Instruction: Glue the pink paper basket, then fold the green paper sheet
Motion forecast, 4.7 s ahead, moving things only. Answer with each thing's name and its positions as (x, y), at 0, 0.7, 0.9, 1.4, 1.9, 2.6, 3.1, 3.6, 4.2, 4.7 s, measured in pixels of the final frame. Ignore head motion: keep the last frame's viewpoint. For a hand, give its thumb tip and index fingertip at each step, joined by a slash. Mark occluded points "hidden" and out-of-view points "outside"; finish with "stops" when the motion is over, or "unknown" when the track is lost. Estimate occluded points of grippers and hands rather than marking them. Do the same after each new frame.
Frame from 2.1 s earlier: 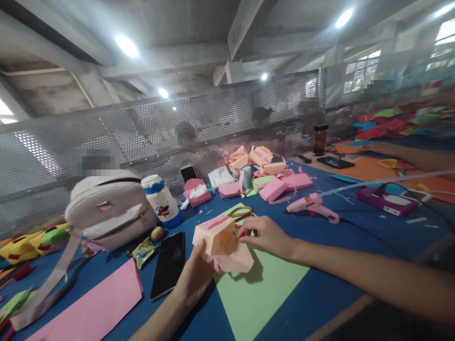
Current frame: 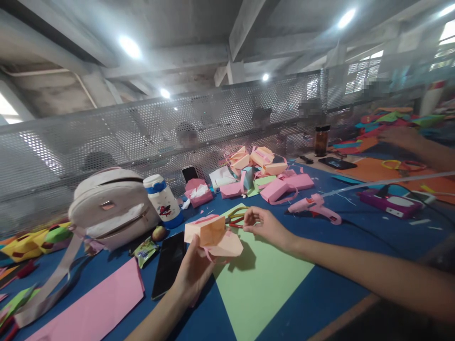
peach paper basket with pink handle: (213, 238) (207, 234) (207, 234) (229, 235) (230, 241) (235, 238) stops
left hand: (201, 232)/(218, 219) (209, 237)/(212, 224) (208, 235)/(216, 222) (221, 255)/(213, 215) (234, 262)/(214, 222) (238, 267)/(223, 230) (234, 262)/(226, 236) (235, 263)/(227, 236) stops
right hand: (241, 228)/(246, 224) (227, 301)/(225, 298) (232, 263)/(226, 245) (244, 219)/(240, 225) (236, 236)/(234, 213) (239, 230)/(234, 218) (239, 228)/(234, 211) (240, 228)/(234, 211) (239, 230)/(233, 210) (242, 230)/(232, 209)

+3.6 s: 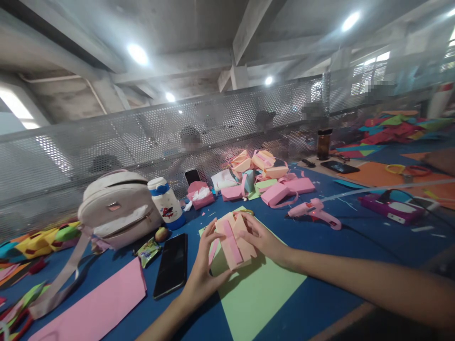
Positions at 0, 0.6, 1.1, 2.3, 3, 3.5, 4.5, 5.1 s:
peach paper basket with pink handle: (235, 241) (235, 241) (234, 240) (217, 244) (233, 242) (252, 156) hidden (247, 149)
pink paper strip: (213, 250) (213, 250) (213, 250) (213, 250) (213, 250) (213, 250) (213, 250) (212, 235)
left hand: (233, 265)/(226, 238) (233, 266)/(232, 239) (233, 265)/(229, 238) (232, 262)/(201, 224) (226, 267)/(210, 231) (227, 263)/(216, 229) (226, 264)/(220, 230) (205, 237)/(205, 225)
right hand: (238, 231)/(234, 214) (238, 233)/(232, 213) (240, 232)/(231, 212) (237, 246)/(231, 214) (235, 245)/(228, 227) (256, 160)/(256, 150) unknown

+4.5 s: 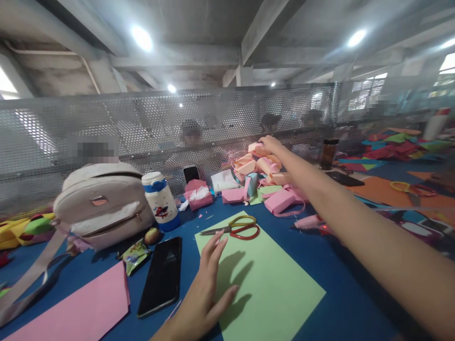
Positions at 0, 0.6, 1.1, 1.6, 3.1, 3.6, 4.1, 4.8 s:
green paper sheet: (257, 275) (257, 275) (257, 275) (257, 275) (257, 275) (257, 275) (266, 288) (218, 232)
red and yellow handled scissors: (233, 229) (233, 229) (233, 229) (233, 229) (206, 217) (203, 217) stops
left hand: (230, 282)/(226, 241) (207, 247)/(206, 233) (209, 257)/(217, 246) (207, 257)/(216, 247) (237, 288)/(252, 279) (238, 289)/(252, 282) (222, 273)/(235, 257) (198, 244)/(194, 249)

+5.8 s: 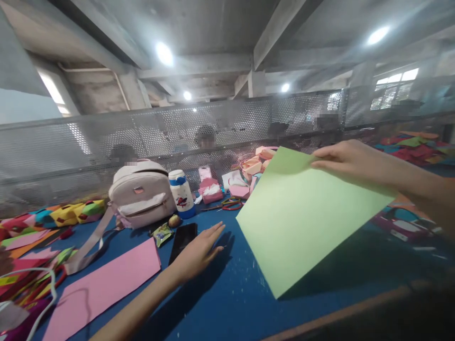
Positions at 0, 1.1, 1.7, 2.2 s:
green paper sheet: (302, 214) (244, 249) (231, 265) (240, 276)
right hand: (309, 164)/(309, 173) (249, 191)/(255, 194) (239, 211)/(243, 217) (242, 223)/(247, 226)

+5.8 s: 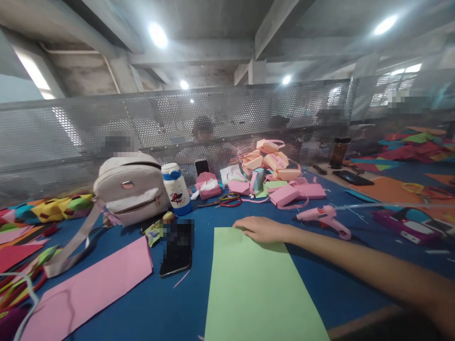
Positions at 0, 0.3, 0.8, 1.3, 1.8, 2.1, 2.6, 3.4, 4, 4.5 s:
green paper sheet: (259, 279) (259, 279) (260, 285) (264, 286) (261, 258) (270, 259) (267, 266) (267, 276) stops
right hand: (245, 233)/(233, 232) (244, 232)/(231, 231) (241, 234)/(229, 234) (245, 230)/(232, 231) (260, 214)/(255, 197) (279, 220)/(271, 220) (272, 265)/(259, 255) (282, 282)/(260, 250) (284, 288)/(260, 256) (284, 291)/(258, 273)

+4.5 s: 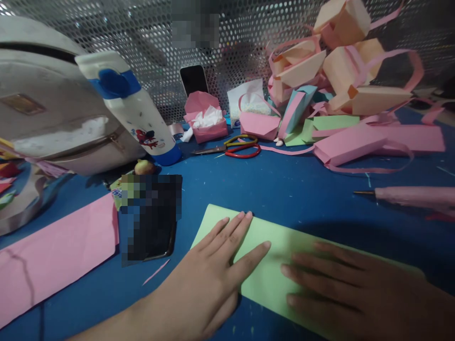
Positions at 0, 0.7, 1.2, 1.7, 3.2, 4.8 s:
left hand: (234, 280)/(272, 249) (244, 286)/(271, 244) (237, 274)/(270, 248) (234, 267)/(269, 248) (248, 311)/(258, 271) (262, 336)/(291, 300)
right hand: (331, 337)/(286, 306) outside/(285, 315) outside/(286, 310) outside/(290, 313) outside/(286, 313) (337, 328)/(292, 301)

